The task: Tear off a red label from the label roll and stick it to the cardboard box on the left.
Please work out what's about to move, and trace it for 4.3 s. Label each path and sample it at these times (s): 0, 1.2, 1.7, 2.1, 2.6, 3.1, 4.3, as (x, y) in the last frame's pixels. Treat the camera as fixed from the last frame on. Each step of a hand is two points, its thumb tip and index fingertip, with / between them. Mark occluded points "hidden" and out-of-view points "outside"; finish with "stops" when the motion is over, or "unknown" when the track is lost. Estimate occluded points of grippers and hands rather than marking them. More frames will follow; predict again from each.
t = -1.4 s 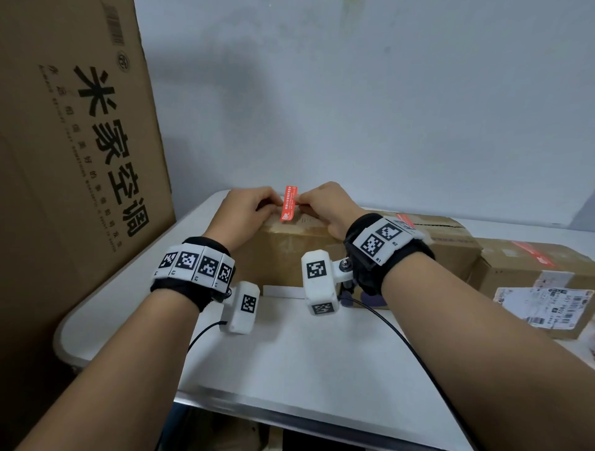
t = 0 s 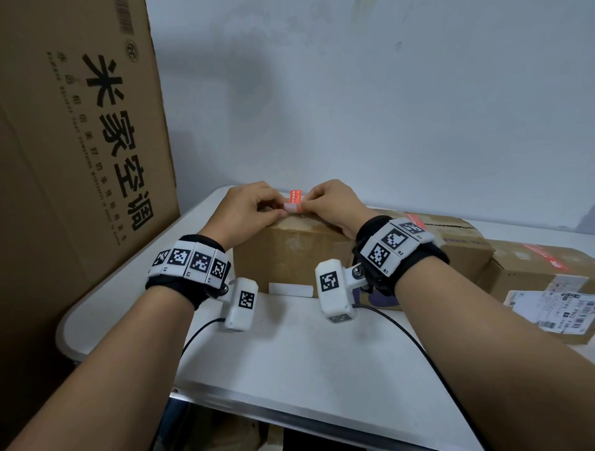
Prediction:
red label sticker: (295, 199) (293, 211) (292, 213) (293, 213) (293, 213) (292, 213) (296, 215)
left hand: (286, 212)/(285, 208) (274, 216)/(287, 218) (271, 215)/(287, 219) (273, 209)/(291, 208) (272, 205)/(294, 200) (272, 203)/(292, 200) (270, 221)/(289, 223)
right hand: (289, 205)/(301, 208) (295, 211)/(314, 196) (291, 206)/(313, 207) (307, 201)/(317, 197) (313, 201)/(309, 198) (316, 218)/(291, 218) (323, 226)/(303, 229)

